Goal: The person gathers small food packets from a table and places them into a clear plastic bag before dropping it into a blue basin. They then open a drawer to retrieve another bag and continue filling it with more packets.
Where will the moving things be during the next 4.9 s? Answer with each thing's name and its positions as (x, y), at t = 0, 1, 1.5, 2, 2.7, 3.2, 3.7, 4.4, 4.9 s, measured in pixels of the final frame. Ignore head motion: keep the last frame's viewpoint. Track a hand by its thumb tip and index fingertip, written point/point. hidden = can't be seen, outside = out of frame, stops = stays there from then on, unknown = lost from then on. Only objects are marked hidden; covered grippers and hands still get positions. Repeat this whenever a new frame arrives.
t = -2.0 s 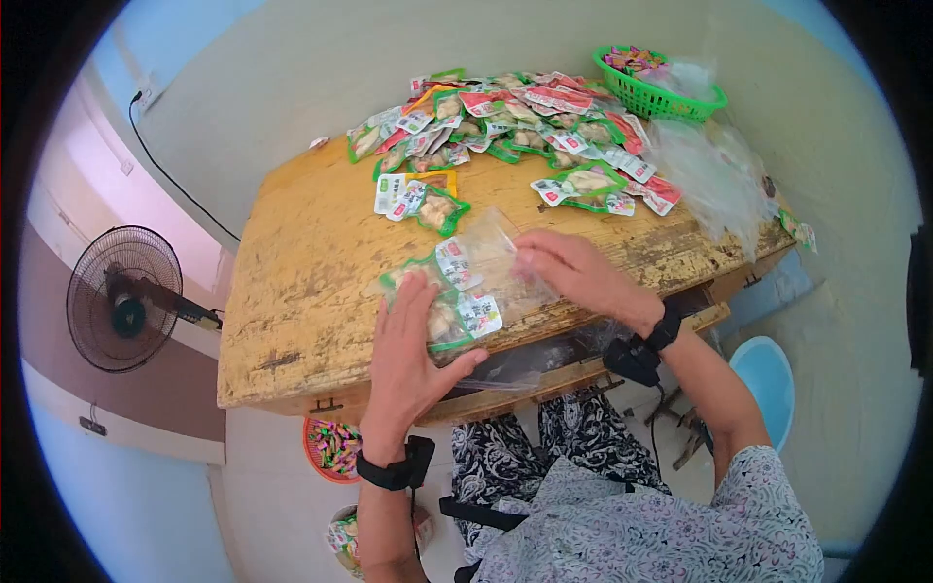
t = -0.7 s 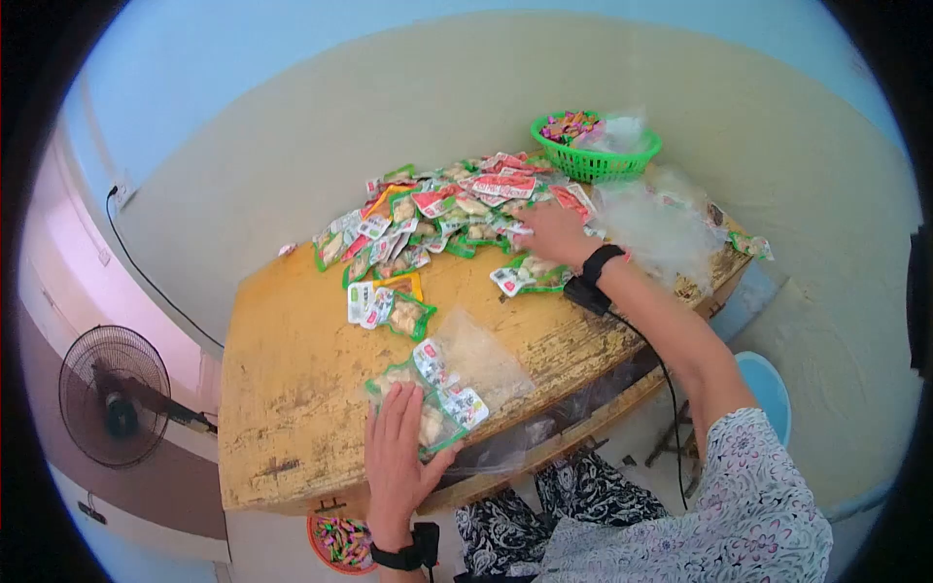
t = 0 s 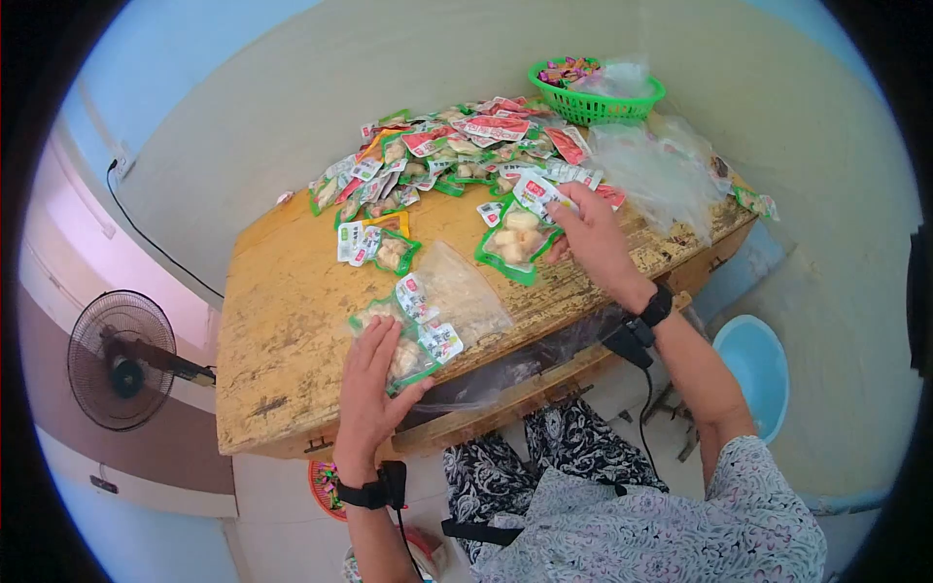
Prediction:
clear plastic zip bag of food packets: (429, 318) (408, 320) (397, 331) (397, 330) (397, 323) (413, 316) stops
green and white food packet: (522, 226) (465, 277) (376, 307) (383, 312) (377, 311) (387, 307) stops
green and white food packet: hidden hidden hidden hidden hidden (527, 167) (519, 156) (487, 263) (484, 364)
left hand: (429, 383)/(396, 326) (441, 286)/(428, 289) (449, 281)/(440, 277) (381, 334)/(355, 310) (375, 352)/(330, 316) (377, 357)/(330, 323) (374, 359)/(326, 326) (355, 361)/(310, 334) (471, 370)/(449, 348)
right hand: (549, 207)/(544, 201) (486, 277)/(475, 250) (424, 290)/(411, 289) (410, 308)/(398, 294) (415, 304)/(409, 280) (530, 212)/(526, 210) (524, 155)/(508, 137) (518, 252)/(497, 243) (519, 360)/(499, 344)

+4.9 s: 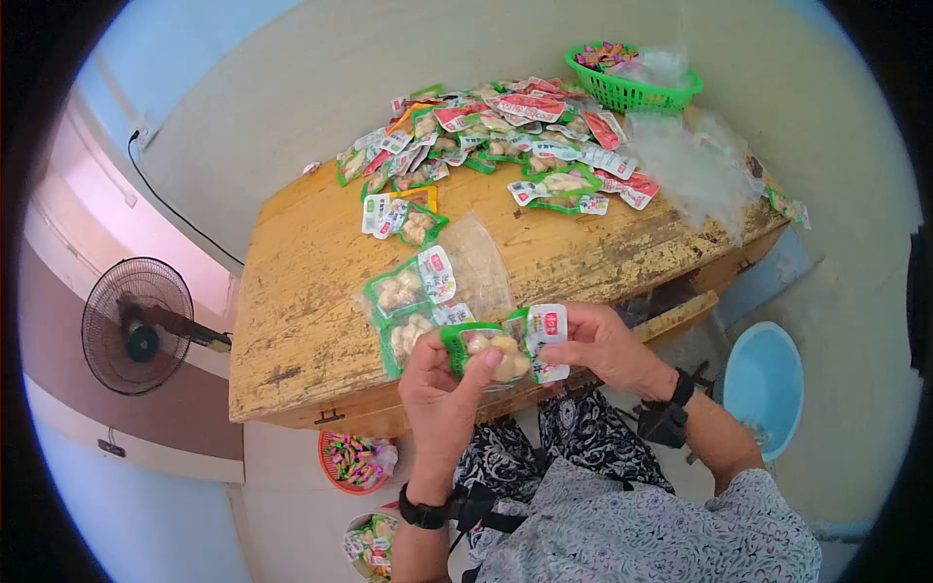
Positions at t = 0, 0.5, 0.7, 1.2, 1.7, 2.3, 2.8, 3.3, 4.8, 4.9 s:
clear plastic zip bag of food packets: (434, 296) (434, 296) (433, 291) (425, 305) (427, 311) (443, 316) (452, 311) (453, 303) (397, 233) (406, 242)
green and white food packet: (504, 348) (549, 234) (518, 254) (498, 281) (406, 325) (413, 338) (428, 329) (434, 323) hidden hidden
left hand: (491, 353)/(470, 329) (414, 319)/(393, 300) (473, 298)/(447, 283) (480, 290)/(471, 290) (486, 291)/(475, 285) (424, 363)/(347, 328) (432, 360)/(423, 329) (438, 361)/(430, 330) (358, 259)/(365, 241) (367, 263)/(379, 247)
right hand: (540, 347)/(522, 328) (570, 232)/(559, 223) (543, 250)/(529, 241) (521, 268)/(510, 263) (454, 291)/(443, 290) (445, 330)/(447, 313) (519, 261)/(516, 259) (471, 254)/(452, 201) (424, 181)/(411, 178) (432, 191)/(423, 190)

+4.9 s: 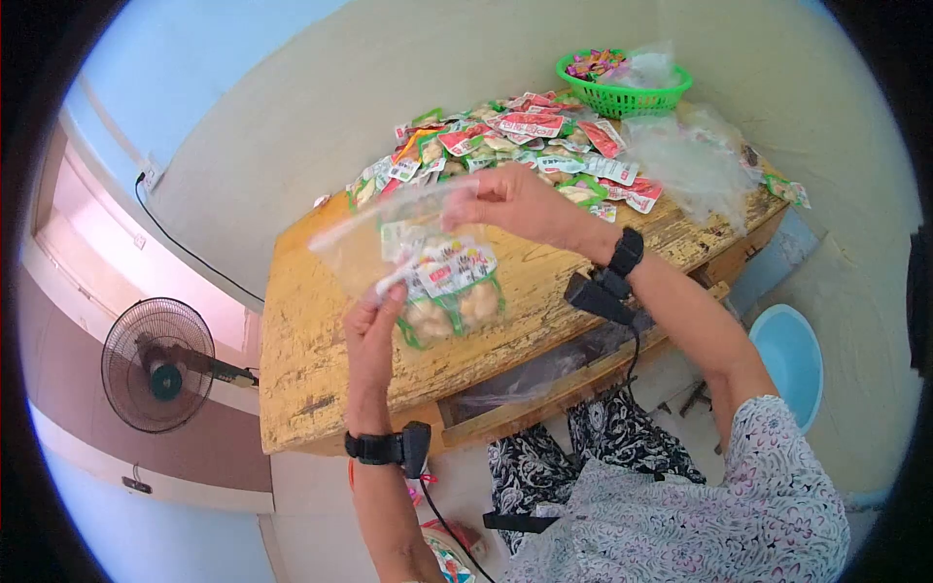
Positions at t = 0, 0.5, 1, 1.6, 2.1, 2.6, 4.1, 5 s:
clear plastic zip bag of food packets: (430, 267) (424, 276) (420, 271) (419, 278) (445, 283) (436, 279) (423, 293) (415, 299)
left hand: (398, 289)/(406, 274) (383, 277)/(392, 261) (336, 272)/(348, 259) (322, 269)/(325, 260) (419, 232)/(411, 217) (363, 259)/(356, 263) (361, 273)/(351, 261) (345, 281)/(345, 278)
right hand: (455, 217)/(445, 216) (443, 202)/(433, 207) (440, 185)/(434, 192) (439, 186)/(439, 194) (439, 215)/(442, 212) (459, 198)/(464, 197) (394, 239)/(399, 228) (417, 216)/(429, 203)

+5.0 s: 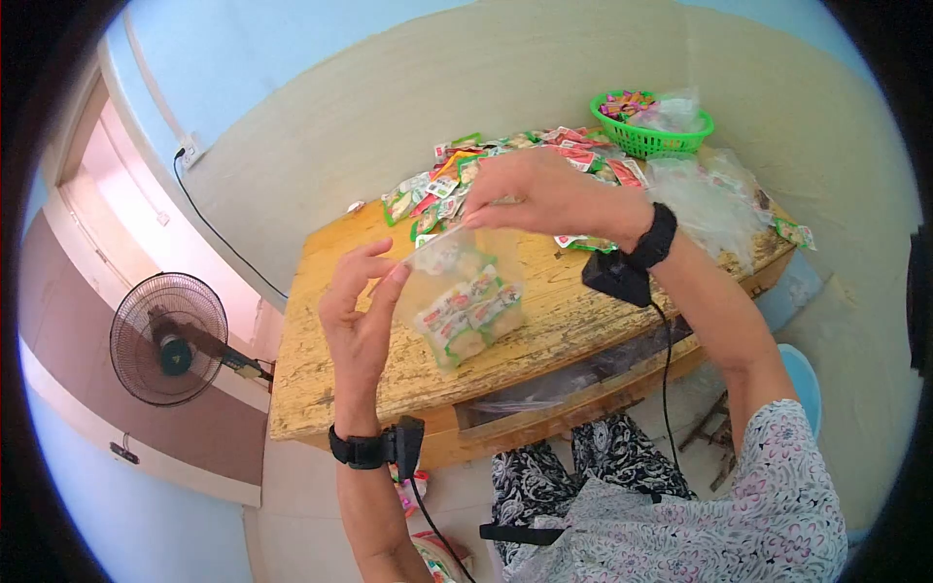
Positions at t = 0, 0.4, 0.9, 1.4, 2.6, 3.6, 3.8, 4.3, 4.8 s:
clear plastic zip bag of food packets: (462, 296) (468, 293) (468, 296) (473, 290) (480, 296) (485, 321) (491, 326) (485, 323) (481, 328)
left hand: (400, 272)/(399, 269) (411, 273)/(404, 269) (407, 277)/(404, 275) (392, 277)/(401, 272) (451, 318)/(453, 306) (427, 321)/(384, 278) (446, 325)/(413, 270) (476, 350)/(448, 310) (471, 348)/(451, 311)
right hand: (474, 222)/(484, 213) (503, 205)/(499, 195) (488, 227)/(489, 217) (513, 211)/(512, 208) (516, 280)/(501, 269) (515, 286)/(523, 299) (507, 291)/(519, 303) (497, 268)/(505, 252) (488, 325)/(496, 309)

